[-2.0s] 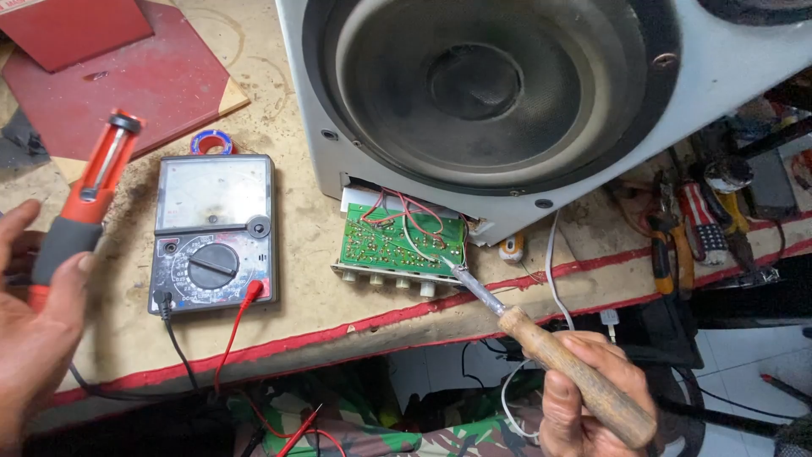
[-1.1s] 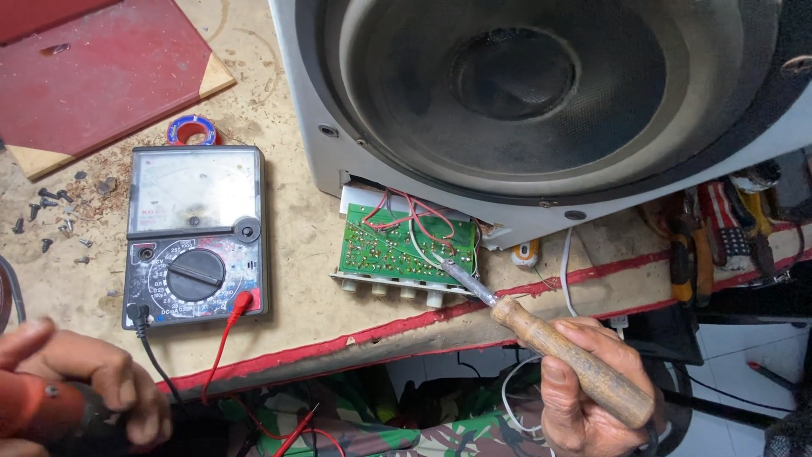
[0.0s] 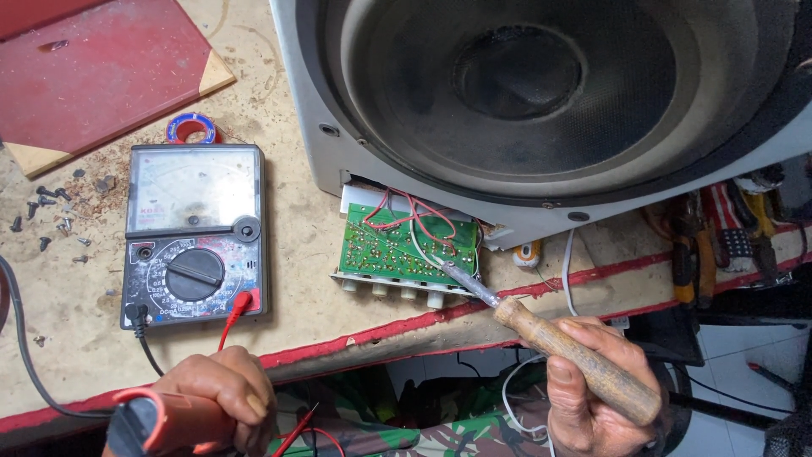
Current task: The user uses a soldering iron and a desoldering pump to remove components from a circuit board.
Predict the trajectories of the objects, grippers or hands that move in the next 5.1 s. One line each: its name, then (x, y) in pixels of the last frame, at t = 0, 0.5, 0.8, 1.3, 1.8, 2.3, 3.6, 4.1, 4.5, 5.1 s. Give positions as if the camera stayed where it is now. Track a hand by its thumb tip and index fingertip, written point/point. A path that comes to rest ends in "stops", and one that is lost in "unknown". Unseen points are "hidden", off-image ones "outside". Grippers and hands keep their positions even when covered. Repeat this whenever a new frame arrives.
soldering iron with wooden handle: (547, 338) (545, 336) (542, 334) (543, 335) (545, 336) (546, 339) (547, 362) stops
orange and gray desoldering pump: (171, 421) (207, 436) (227, 427) (269, 339) (384, 229) (398, 225) (324, 436) (371, 440) (368, 428) (367, 422)
left hand: (208, 453)/(251, 414) (201, 420)/(268, 449) (235, 420)/(269, 420) (308, 346)/(290, 306) (414, 276)/(362, 144) (427, 271)/(393, 144) (346, 420)/(400, 449) (398, 415)/outside (359, 420)/(385, 389) (354, 422)/(418, 435)
right hand: (562, 357)/(579, 330) (558, 355)/(576, 328) (558, 355)/(576, 327) (556, 357)/(574, 327) (555, 357)/(574, 325) (556, 360)/(574, 326) (552, 386)/(577, 357) stops

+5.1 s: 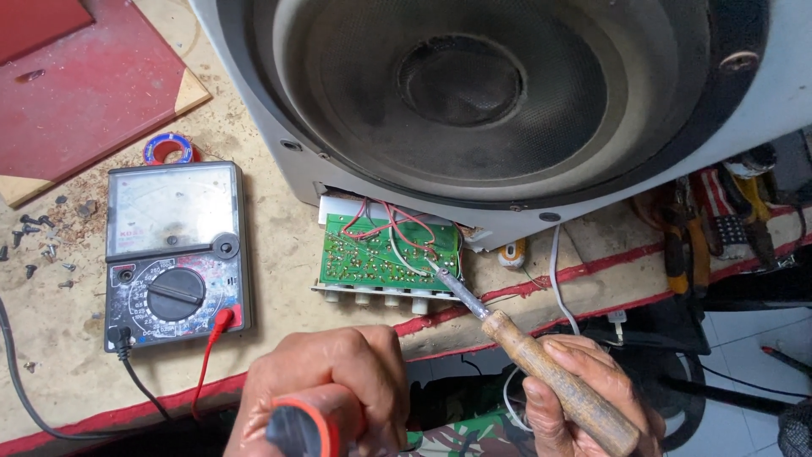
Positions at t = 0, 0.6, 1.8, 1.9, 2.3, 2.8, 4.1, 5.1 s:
soldering iron with wooden handle: (530, 355) (532, 356) (529, 353) (530, 354) (562, 371) (544, 365) (528, 349) (524, 352)
orange and gray desoldering pump: (315, 421) (284, 310) (367, 253) (378, 260) (221, 407) (327, 303) (315, 280) (311, 281)
left hand: (283, 422)/(378, 432) (324, 368)/(308, 272) (402, 300)/(379, 177) (410, 301)/(395, 187) (210, 331)/(281, 403) (347, 306)/(331, 257) (357, 290)/(326, 308) (354, 287)/(320, 311)
right hand: (536, 378)/(557, 347) (538, 370)/(557, 342) (535, 369)/(553, 339) (535, 370)/(554, 340) (586, 414)/(615, 379) (542, 377)/(565, 354) (529, 362)/(541, 333) (517, 361)/(535, 339)

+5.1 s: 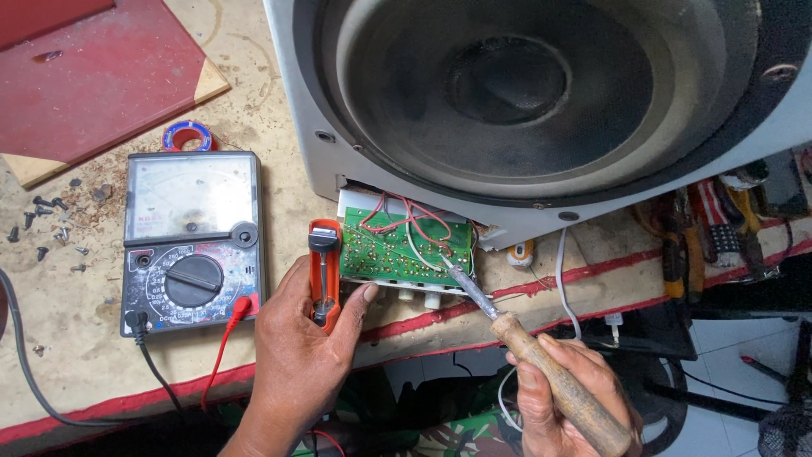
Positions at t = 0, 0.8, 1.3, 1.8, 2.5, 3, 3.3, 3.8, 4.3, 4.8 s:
soldering iron with wooden handle: (534, 354) (547, 349) (531, 348) (535, 343) (509, 358) (518, 357) (514, 351) (505, 366) (523, 351) (520, 346)
left hand: (367, 286)/(333, 310) (366, 283)/(333, 302) (368, 283)/(334, 303) (366, 284)/(333, 303) (368, 283)/(341, 289) (367, 282)/(348, 271) (367, 283)/(342, 286) (368, 282)/(348, 271) (368, 283)/(348, 272) (368, 283)/(338, 294)
right hand: (527, 363)/(545, 342) (542, 357)/(563, 333) (524, 354)/(548, 331) (527, 347)/(551, 330) (491, 368)/(517, 346) (505, 366)/(531, 343) (498, 359)/(525, 341) (484, 371)/(518, 351) (511, 359)/(541, 340) (517, 364)/(538, 338)

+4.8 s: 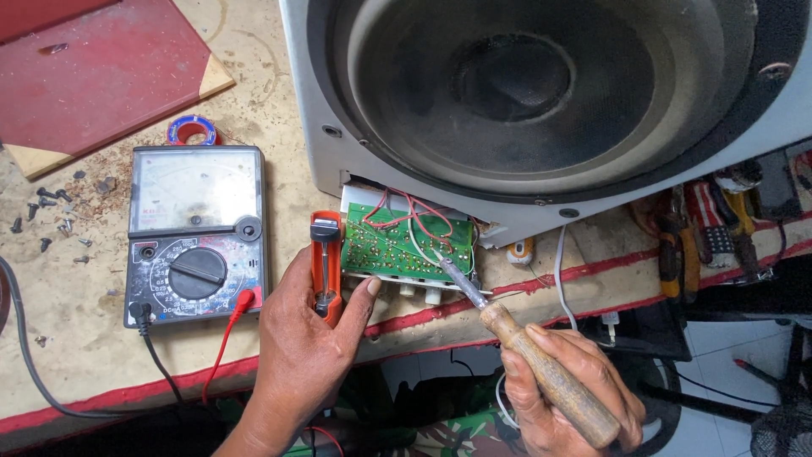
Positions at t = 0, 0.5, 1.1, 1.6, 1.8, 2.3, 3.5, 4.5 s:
soldering iron with wooden handle: (521, 344) (532, 336) (535, 335) (535, 336) (533, 337) (534, 293) (538, 341) (541, 337)
right hand: (519, 362)/(540, 337) (528, 341)/(550, 322) (527, 339)/(551, 324) (524, 341)/(550, 324) (516, 353)/(538, 327) (498, 290)/(514, 275) (528, 351)/(552, 328) (531, 345)/(550, 324)

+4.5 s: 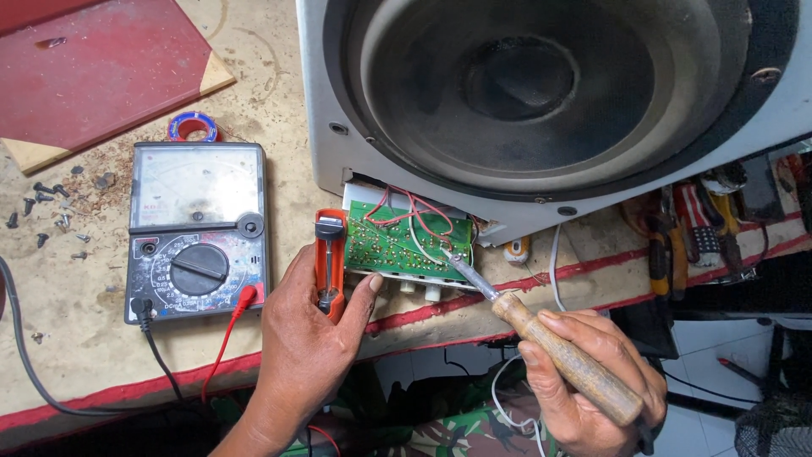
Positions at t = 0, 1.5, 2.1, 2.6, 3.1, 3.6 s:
soldering iron with wooden handle: (539, 333) (543, 331) (542, 329) (551, 283) (656, 342) outside
orange and gray desoldering pump: (330, 264) (330, 266) (330, 265) (332, 264) (332, 263) (302, 308)
left hand: (373, 276)/(341, 290) (372, 277)/(341, 291) (373, 276)/(340, 291) (372, 276)/(342, 290) (377, 278)/(348, 288) (316, 321)/(324, 265)
right hand: (530, 340)/(548, 319) (531, 336)/(550, 318) (530, 333)/(550, 314) (532, 279)/(546, 269) (648, 338)/(661, 313) outside

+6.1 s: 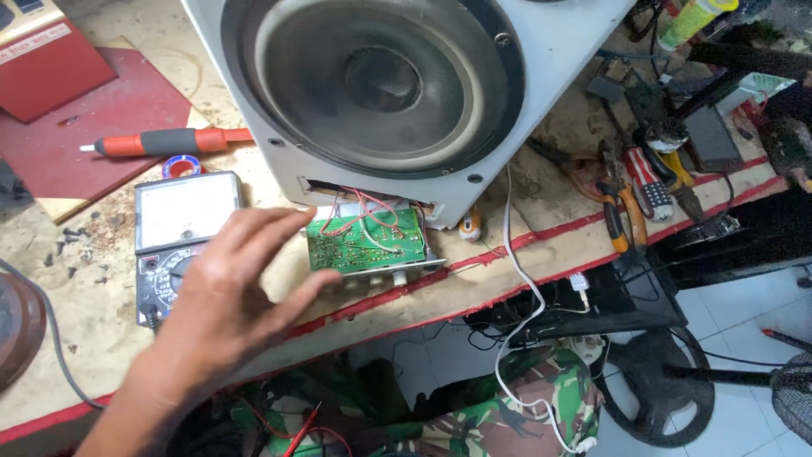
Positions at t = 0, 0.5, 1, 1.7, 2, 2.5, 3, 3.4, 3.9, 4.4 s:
green circuit board with knob panel: (368, 242) (369, 251) (362, 253) (338, 221) (342, 227) (338, 245) stops
left hand: (330, 272)/(310, 205) (359, 307)/(349, 220) (347, 298)/(341, 231) (314, 259)/(312, 223) (321, 261)/(321, 230) (305, 275)/(318, 243) (304, 280)/(324, 249) (309, 282)/(324, 250) (311, 281)/(323, 247) (315, 283)/(323, 248)
right hand: (666, 456)/(651, 447) (421, 287)/(424, 270) (402, 268)/(416, 266) (401, 223)/(393, 211) (373, 245)/(379, 233) (357, 248)/(368, 229) (368, 254)/(366, 237) (359, 279)/(358, 274) (347, 269)/(347, 263) (348, 264)/(349, 259)

